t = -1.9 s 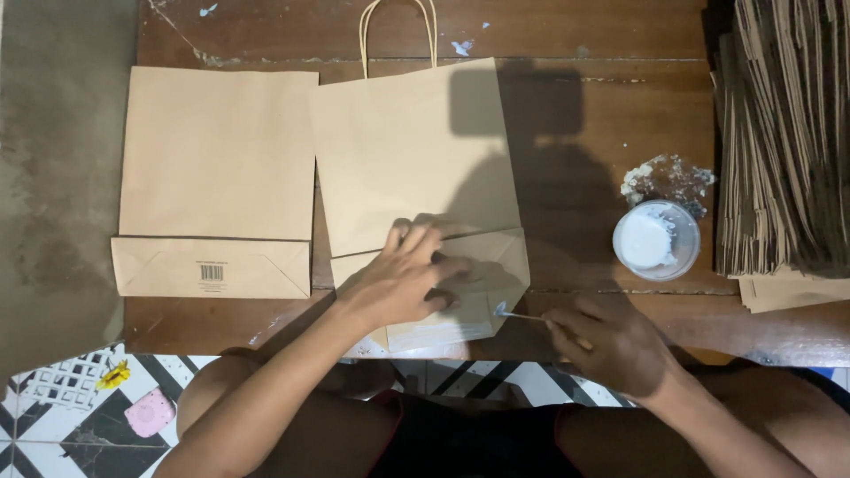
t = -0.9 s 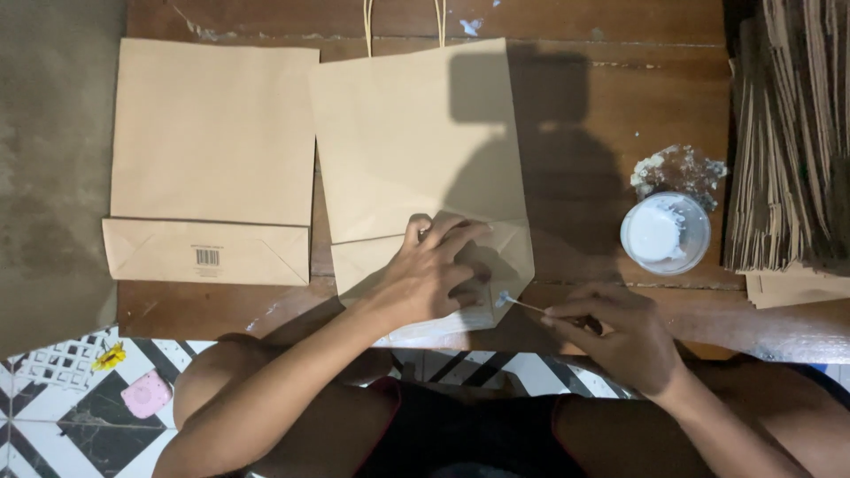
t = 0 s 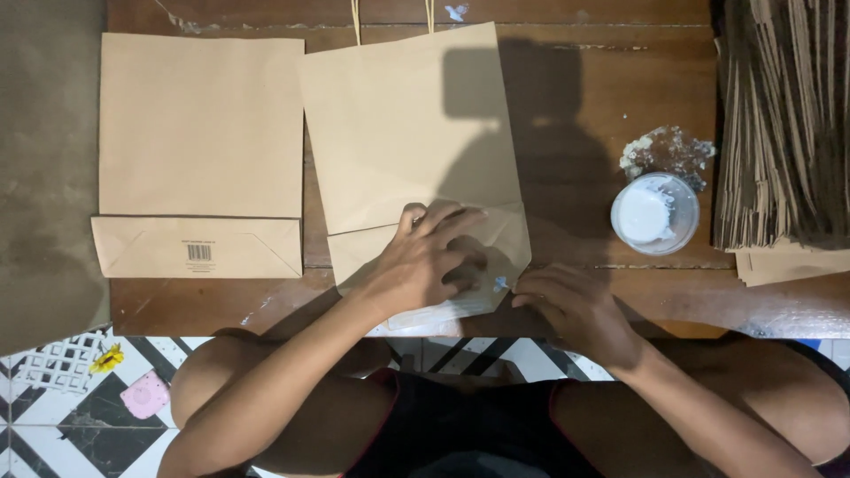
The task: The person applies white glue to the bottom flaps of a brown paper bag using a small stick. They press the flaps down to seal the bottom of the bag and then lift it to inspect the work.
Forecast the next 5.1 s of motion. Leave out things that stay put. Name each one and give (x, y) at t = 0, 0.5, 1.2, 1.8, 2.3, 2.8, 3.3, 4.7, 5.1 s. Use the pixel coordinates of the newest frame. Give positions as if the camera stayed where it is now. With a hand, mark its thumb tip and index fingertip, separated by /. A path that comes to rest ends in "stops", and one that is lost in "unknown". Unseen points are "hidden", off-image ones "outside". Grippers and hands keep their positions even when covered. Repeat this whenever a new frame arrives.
thin glue stick: (510, 287) (518, 285) (526, 275) (698, 207) (657, 208) (714, 200) (670, 201) (525, 281) (526, 270)
left hand: (466, 286)/(459, 267) (473, 283)/(461, 266) (470, 283)/(460, 265) (481, 281)/(478, 267) (483, 276)/(488, 258) (483, 280)/(482, 264) (482, 279)/(483, 262) (474, 281)/(471, 258) (476, 279)/(472, 258)
right hand: (521, 301)/(506, 289) (546, 295)/(528, 282) (566, 287)/(543, 276) (720, 222)/(731, 206) (672, 215)/(675, 202) (766, 206)/(772, 195) (680, 209)/(685, 195) (542, 276)/(540, 263) (542, 272)/(537, 263)

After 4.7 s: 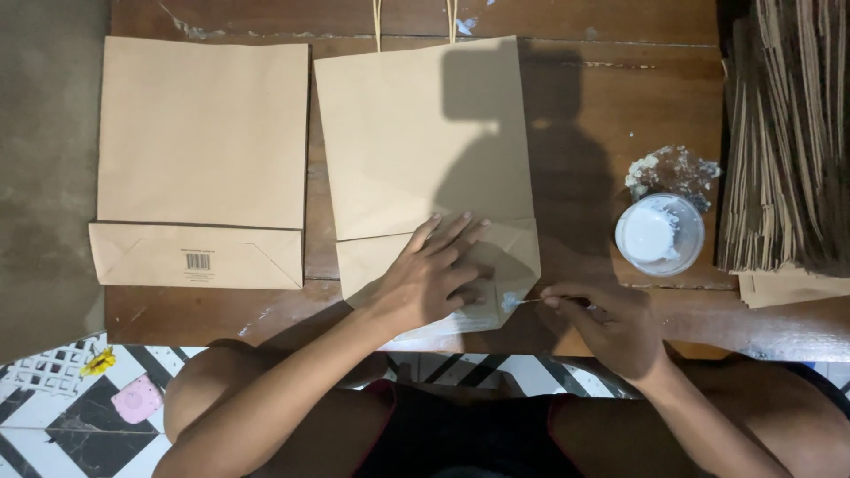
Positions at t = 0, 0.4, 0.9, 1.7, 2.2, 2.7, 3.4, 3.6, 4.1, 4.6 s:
thin glue stick: (530, 300) (530, 289) (543, 281) (533, 281) (538, 282) (532, 298) (552, 276) (533, 293) (534, 287) (517, 307)
right hand: (547, 296)/(546, 283) (547, 292)/(542, 282) (555, 278)/(555, 268) (547, 279)/(544, 264) (550, 287)/(549, 271) (546, 302)/(543, 291) (570, 276)/(573, 262) (541, 297)/(545, 285) (552, 292)/(550, 278) (537, 315)/(527, 300)

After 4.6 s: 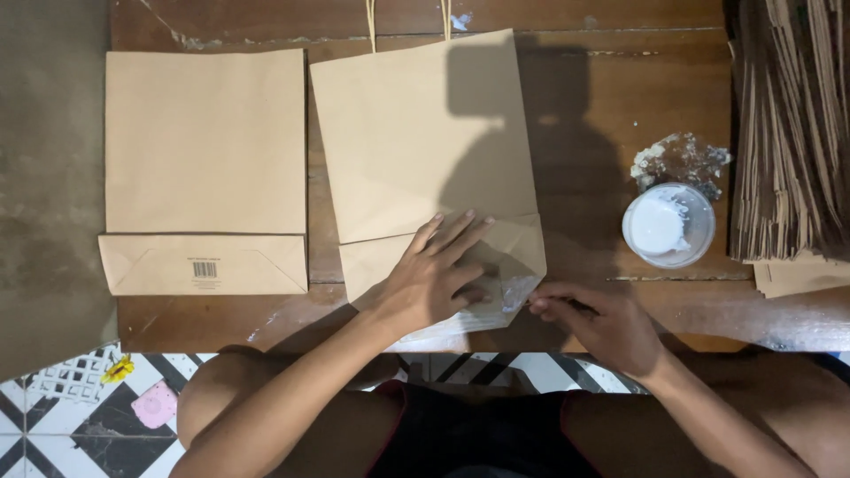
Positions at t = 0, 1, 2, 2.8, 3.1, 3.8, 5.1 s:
brown paper bag with handles: (428, 183) (428, 183) (428, 184) (442, 201) (468, 179) (466, 119) (473, 123)
thin glue stick: (523, 304) (522, 313) (559, 280) (696, 229) (736, 221) (740, 215) (566, 255)
left hand: (482, 297)/(481, 271) (485, 294)/(474, 276) (482, 295)/(479, 277) (457, 263)/(475, 228) (479, 233)/(494, 196) (527, 145)/(543, 127) (566, 209)/(549, 151)
right hand: (544, 312)/(533, 296) (544, 314)/(532, 296) (575, 277)/(575, 267) (722, 239)/(727, 220) (771, 229)/(779, 217) (768, 235)/(778, 218) (597, 260)/(578, 255)

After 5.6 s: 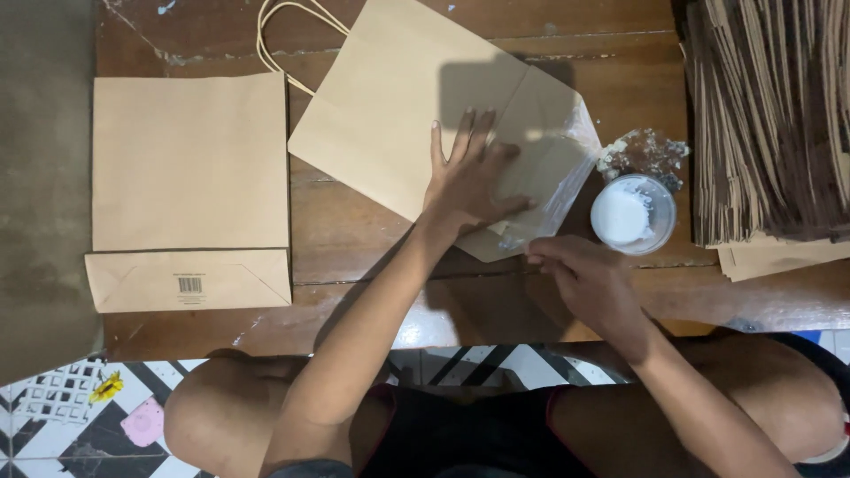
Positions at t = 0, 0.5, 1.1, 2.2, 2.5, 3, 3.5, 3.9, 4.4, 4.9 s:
thin glue stick: (518, 248) (523, 244) (526, 240) (652, 206) (654, 208) (676, 198) (637, 209) (541, 239) (556, 241) (529, 234)
right hand: (544, 253)/(524, 247) (550, 252)/(529, 246) (553, 248)/(542, 237) (670, 209)/(670, 195) (675, 208)/(677, 197) (718, 194)/(710, 190) (680, 209)/(671, 206) (568, 242)/(555, 238) (583, 231)/(572, 229) (554, 240)/(540, 231)

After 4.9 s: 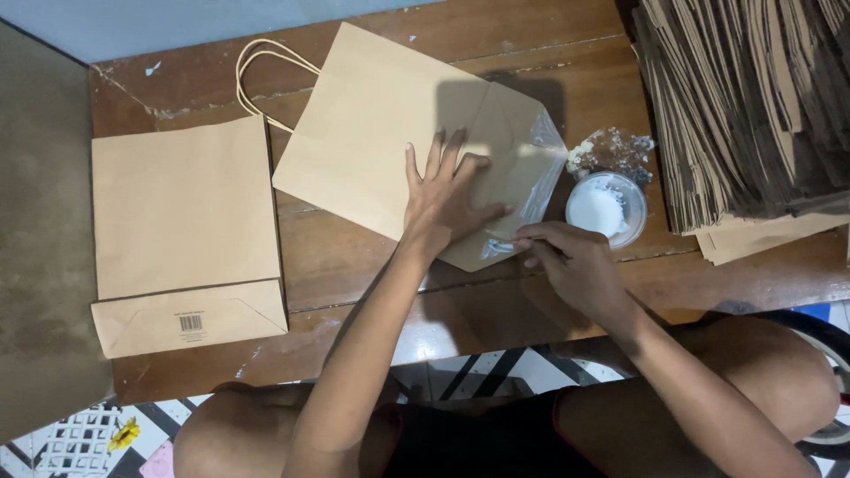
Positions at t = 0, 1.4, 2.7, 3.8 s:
thin glue stick: (505, 240) (532, 242) (510, 250) (489, 270)
right hand: (528, 243)/(514, 236) (549, 239)/(541, 234) (522, 250)/(516, 244) (502, 284)/(495, 272)

